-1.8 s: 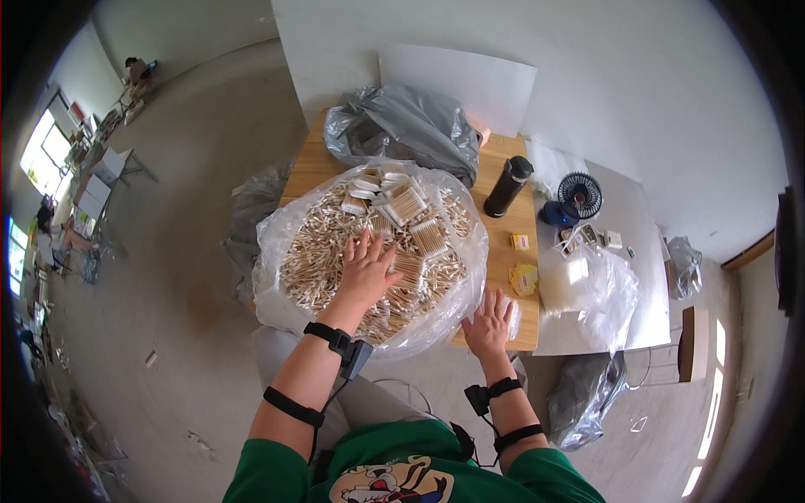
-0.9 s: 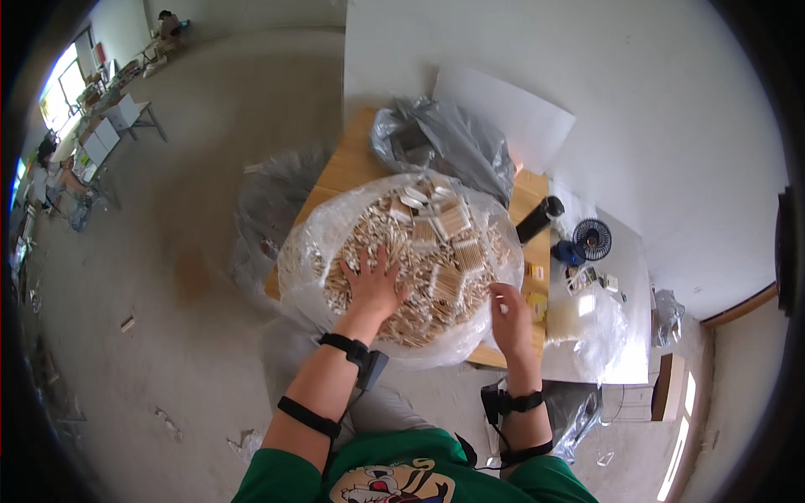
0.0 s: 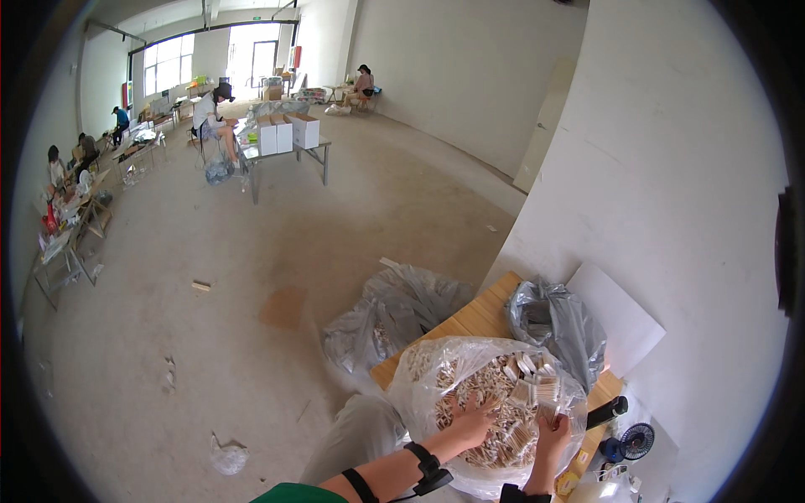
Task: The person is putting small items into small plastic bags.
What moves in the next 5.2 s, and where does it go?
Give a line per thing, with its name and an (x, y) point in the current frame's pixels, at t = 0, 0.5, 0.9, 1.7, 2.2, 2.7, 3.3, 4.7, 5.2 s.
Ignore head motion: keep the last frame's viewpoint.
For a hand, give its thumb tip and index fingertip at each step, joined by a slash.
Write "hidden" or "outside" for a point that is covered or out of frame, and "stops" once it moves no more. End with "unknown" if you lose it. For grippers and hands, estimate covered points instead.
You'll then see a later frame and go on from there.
small clear plastic bag: (547, 414) (527, 430) (517, 436) (508, 436) (507, 439) (503, 443) (511, 435) (505, 428) (507, 423)
bundle of cotton swabs: (547, 414) (529, 430) (519, 438) hidden hidden hidden (510, 432) stops
left hand: (489, 438)/(495, 416) (509, 436)/(499, 439) (508, 436)/(503, 439) (500, 444)/(494, 446) (498, 445)/(493, 445) (497, 445)/(491, 444) (502, 444)/(491, 441) (497, 406)/(489, 411) (488, 409)/(482, 413)
right hand: (543, 423)/(554, 418) (521, 436)/(530, 427) (525, 441)/(536, 435) (506, 448)/(519, 439) (502, 450)/(516, 439) (509, 450)/(523, 440) (514, 449)/(515, 443) (531, 431)/(520, 426) (512, 434)/(518, 430)

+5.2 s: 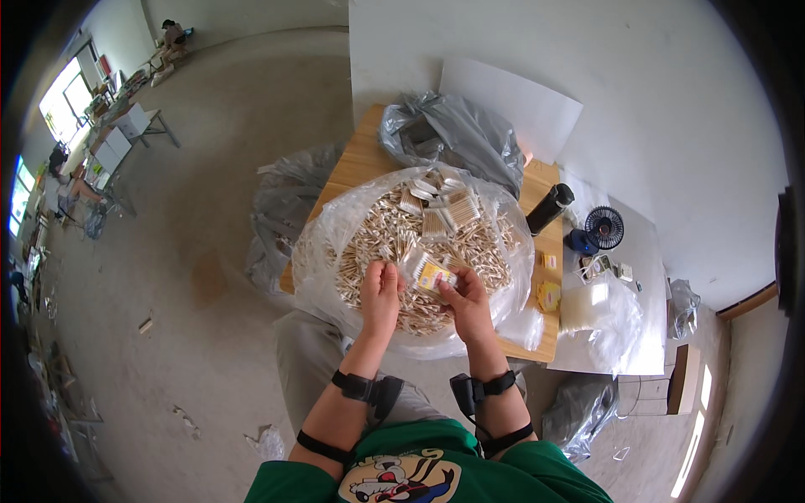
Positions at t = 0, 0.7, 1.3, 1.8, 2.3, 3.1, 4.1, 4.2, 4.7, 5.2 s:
small clear plastic bag: (426, 273) (430, 291) (435, 293) (394, 274) (373, 274) (383, 275) (542, 329) (543, 334) (559, 307) (559, 307)
yellow paper label: (434, 278) (440, 290) (446, 289) (403, 276) (397, 281) (467, 283) (562, 293) (562, 293) hidden hidden
bundle of cotton swabs: (434, 278) (447, 288) (457, 287) (458, 274) (458, 274) (458, 274) (458, 274) (458, 274) hidden hidden
left hand: (397, 268)/(395, 273) (423, 271)/(415, 281) (418, 269)/(409, 278) (372, 254)/(368, 266) (370, 249)/(361, 258) (339, 257)/(339, 265) (488, 311)/(484, 320) (498, 319)/(494, 325) (456, 294)/(461, 272) (448, 303)/(450, 267)
right hand: (442, 281)/(449, 272) (454, 277)/(450, 286) (466, 271)/(458, 280) (477, 256)/(474, 266) (425, 284)/(427, 278) (473, 289)/(471, 283) (532, 323)/(530, 314) (515, 349)/(520, 333) (518, 325)/(533, 308) (502, 324)/(512, 303)

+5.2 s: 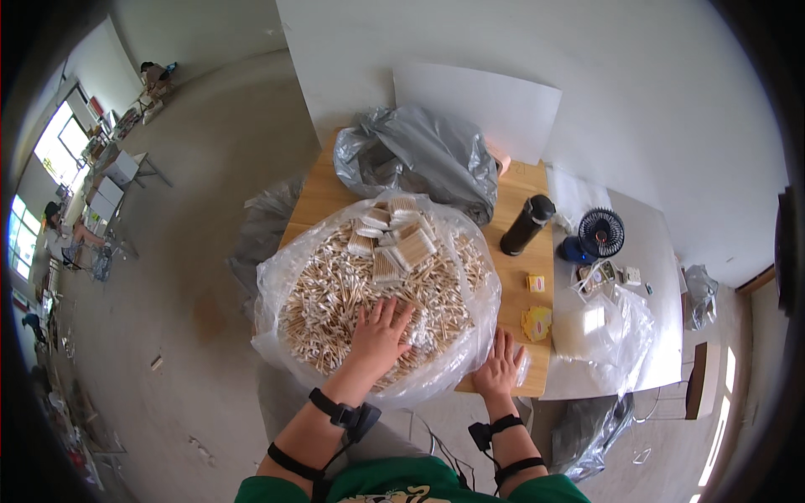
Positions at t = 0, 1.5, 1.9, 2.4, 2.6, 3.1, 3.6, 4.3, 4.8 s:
small clear plastic bag: (387, 264) (372, 287) (379, 336) (365, 349) (365, 348) (362, 344) (368, 351) (381, 339) (375, 341)
bundle of cotton swabs: (387, 264) (372, 287) (381, 338) hidden hidden hidden hidden (376, 336) (375, 347)
left hand: (409, 345)/(409, 306) (377, 305)/(371, 302) (386, 331)/(382, 333) (363, 333)/(359, 339) (363, 337)/(359, 343) (366, 346)/(364, 350) (366, 353)/(359, 355) (351, 334)/(355, 332) (372, 342)/(367, 337)
right hand: (482, 356)/(492, 332) (506, 352)/(510, 341) (393, 360)/(385, 339) (366, 362)/(364, 344) (371, 355)/(371, 345) (372, 354)/(366, 338) (382, 348)/(383, 332) (405, 344)/(403, 325) (384, 339)/(383, 334)

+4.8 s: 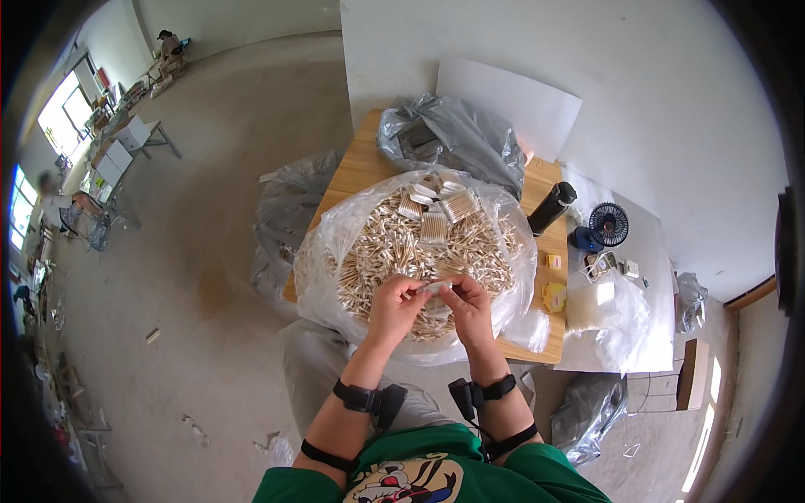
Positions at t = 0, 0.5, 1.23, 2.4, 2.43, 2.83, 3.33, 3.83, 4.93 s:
small clear plastic bag: (434, 289) (434, 297) (428, 303) (417, 293) (419, 295) (419, 291) (403, 287) (369, 285) (428, 321)
yellow paper label: (433, 297) (434, 305) (427, 305) (412, 295) (413, 296) (418, 293) (438, 284) (428, 287) (551, 296)
bundle of cotton swabs: (434, 296) (434, 305) (428, 304) (423, 294) (428, 294) (434, 289) (452, 281) (438, 272) (452, 280)
left hand: (428, 293)/(423, 288) (416, 279)/(414, 283) (408, 281)/(402, 294) (394, 274)/(389, 289) (395, 274)/(391, 289) (402, 277)/(397, 290) (380, 270)/(375, 284) (350, 268)/(347, 281) (419, 294)/(419, 308)
right hand: (441, 289)/(439, 285) (459, 275)/(455, 276) (437, 302)/(441, 292) (425, 287)/(431, 278) (421, 289)/(427, 280) (426, 281)/(429, 276) (453, 269)/(452, 272) (437, 288)/(448, 278) (552, 297)/(560, 296)

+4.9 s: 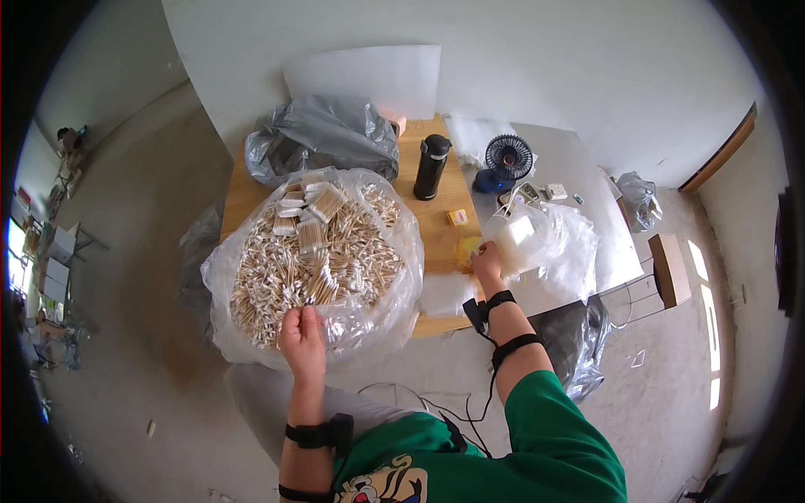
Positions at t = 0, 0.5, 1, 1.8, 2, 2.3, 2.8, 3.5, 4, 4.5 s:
small clear plastic bag: (337, 327) (430, 321) (436, 293) hidden hidden hidden hidden hidden hidden hidden
small clear plastic bag: (326, 204) (326, 204) (326, 204) (326, 204) (326, 204) (326, 204) (332, 204) (338, 280) (337, 296) (335, 299)
bundle of cotton swabs: (326, 204) (326, 204) (326, 204) (326, 204) (326, 204) (326, 204) (332, 204) (338, 280) hidden hidden
left hand: (307, 308)/(314, 321) (407, 304)/(406, 311) (325, 291)/(312, 280) (323, 302)/(308, 269) (333, 300)/(323, 266) (327, 297)/(330, 263) (330, 297)/(335, 265) (322, 285)/(326, 300) (340, 299)/(337, 305) (348, 302)/(345, 306)
right hand: (473, 251)/(482, 247) (440, 325)/(444, 308) (450, 295)/(465, 276) (436, 288)/(441, 266) (452, 253)/(451, 236) (345, 219)/(340, 196) (341, 208)/(338, 179) (356, 268)/(357, 250) (353, 296)/(348, 283) (350, 308)/(343, 290)

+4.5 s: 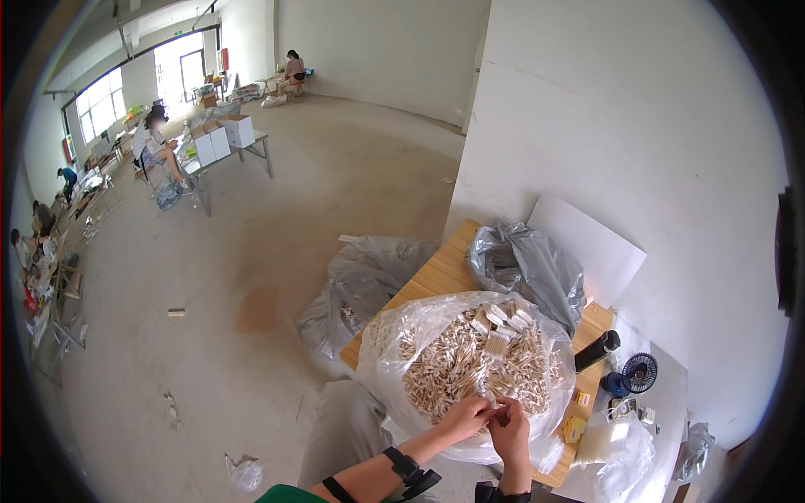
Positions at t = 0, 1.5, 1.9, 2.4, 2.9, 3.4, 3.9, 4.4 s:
yellow paper label: hidden (501, 400) (499, 399) (497, 399) (495, 398) (492, 402) (486, 407) (480, 400)
bundle of cotton swabs: hidden (503, 401) (497, 399) (496, 399) (495, 398) (495, 403) (485, 409) (483, 402)
left hand: (494, 412)/(487, 413) (491, 393)/(477, 397) (493, 402)/(490, 392) (494, 397)/(488, 394) (488, 384)/(480, 386) (491, 382)/(481, 388) (491, 391)/(478, 397) (473, 380)/(463, 390)
right hand: (493, 418)/(500, 402) (516, 410)/(518, 400) (504, 399)/(505, 393) (505, 397)/(504, 399) (510, 400)/(508, 401) (510, 403)/(510, 402) (498, 401)/(497, 401) (503, 391)/(493, 394)

